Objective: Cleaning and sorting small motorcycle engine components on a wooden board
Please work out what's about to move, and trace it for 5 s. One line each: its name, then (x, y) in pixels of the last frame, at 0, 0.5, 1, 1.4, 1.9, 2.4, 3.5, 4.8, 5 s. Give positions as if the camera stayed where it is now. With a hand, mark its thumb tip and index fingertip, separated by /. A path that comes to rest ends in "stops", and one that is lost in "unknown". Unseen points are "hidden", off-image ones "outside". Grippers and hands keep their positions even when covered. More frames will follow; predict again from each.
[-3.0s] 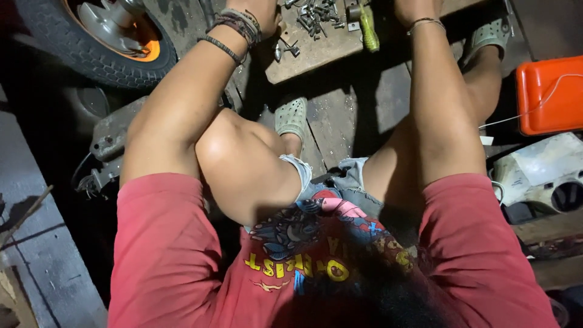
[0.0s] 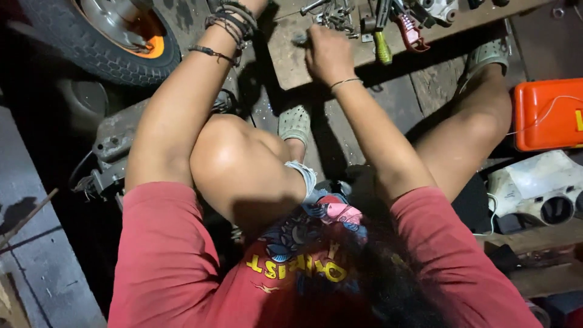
small tan wooden brush: hidden hidden (301, 8) (315, 53) (312, 52) (308, 53) stops
small dark metal engine part: hidden (315, 59) (330, 40) (342, 37) (335, 49) (378, 35) (333, 53) hidden hidden
right hand: (312, 47)/(317, 31) (329, 31)/(335, 9) (336, 48)/(342, 34) (338, 50)/(352, 31) (332, 59)/(340, 49) (369, 45)/(381, 32) (331, 60)/(334, 51) (323, 54)/(329, 53) (320, 55)/(324, 53)

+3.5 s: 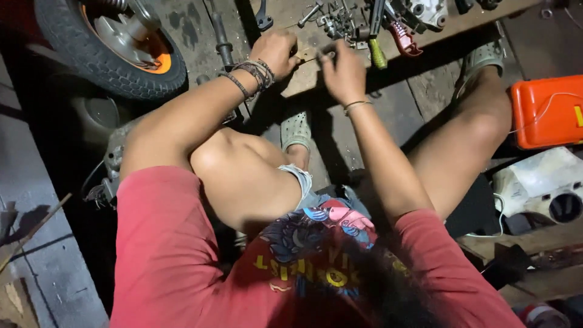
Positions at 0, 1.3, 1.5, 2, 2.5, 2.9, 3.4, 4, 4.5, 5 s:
right hand: (326, 58)/(329, 50) (318, 54)/(324, 52) (315, 55)/(319, 53) (313, 62)/(317, 59) (318, 64)/(323, 60) (313, 61)/(316, 59) (318, 60)/(320, 60) (320, 55)/(318, 57) (315, 61)/(312, 59) (321, 59)/(321, 52)

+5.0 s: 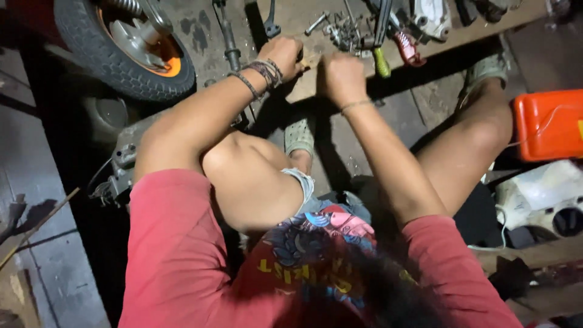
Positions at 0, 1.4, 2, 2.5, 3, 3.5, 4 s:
small tan wooden brush: (306, 65) (308, 64) (361, 21) outside outside outside (456, 3)
small dark metal engine part: hidden (343, 43) (396, 16) outside outside (450, 11) hidden
left hand: (300, 66)/(294, 59) (297, 66)/(293, 51) (354, 26)/(350, 10) outside (405, 6)/outside (404, 14)/outside (431, 26)/outside
right hand: (328, 71)/(329, 64) (352, 53)/(347, 39) (434, 35)/(445, 24) outside outside (452, 14)/(459, 9) (483, 28)/(491, 20)

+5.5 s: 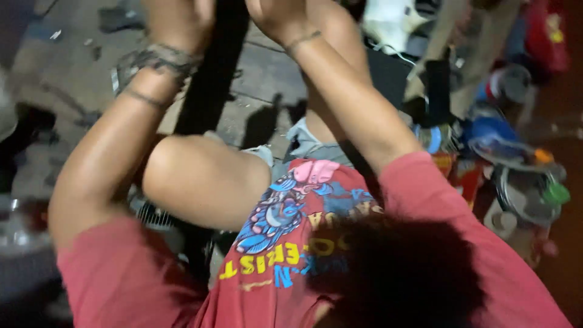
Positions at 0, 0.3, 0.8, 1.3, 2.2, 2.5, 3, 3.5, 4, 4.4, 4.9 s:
left hand: (250, 9)/(236, 9) outside outside outside outside outside outside outside outside outside outside
right hand: (314, 10)/(318, 4) outside outside outside outside outside outside outside outside outside outside

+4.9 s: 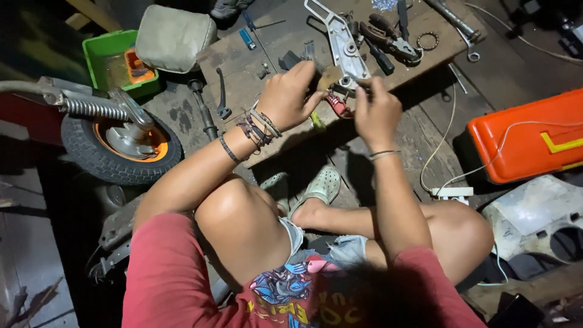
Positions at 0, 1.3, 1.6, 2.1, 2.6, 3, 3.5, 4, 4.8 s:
small dark metal engine part: (361, 85) (365, 86) (363, 86) (365, 83) (359, 94) (356, 87) (338, 95) (352, 88) (339, 90)
left hand: (319, 90)/(312, 72) (319, 92)/(309, 83) (321, 90)/(310, 81) (320, 92)/(309, 84) (321, 96)/(310, 86) (321, 95)/(312, 87) (322, 94)/(311, 85) stops
right hand: (362, 89)/(361, 85) (362, 92)/(361, 87) (360, 91)/(360, 86) (364, 90)/(362, 86) (352, 98)/(352, 90) (351, 95)/(351, 88) (346, 97)/(345, 91) (352, 94)/(352, 87) (343, 96)/(344, 87)

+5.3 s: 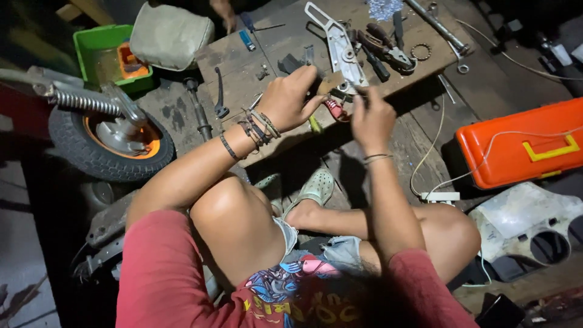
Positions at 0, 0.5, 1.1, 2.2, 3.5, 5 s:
small tan wooden brush: (331, 83) (325, 82) (318, 77) (283, 87) (286, 71) (281, 62)
left hand: (321, 95)/(314, 86) (317, 94)/(306, 80) (313, 85)/(301, 69) (281, 100)/(267, 88) (283, 78)/(266, 71) (277, 71)/(263, 55)
right hand: (358, 99)/(358, 90) (359, 101)/(361, 93) (358, 106)/(365, 101) (319, 76)/(322, 72) (326, 64)/(320, 55) (333, 53)/(324, 43)

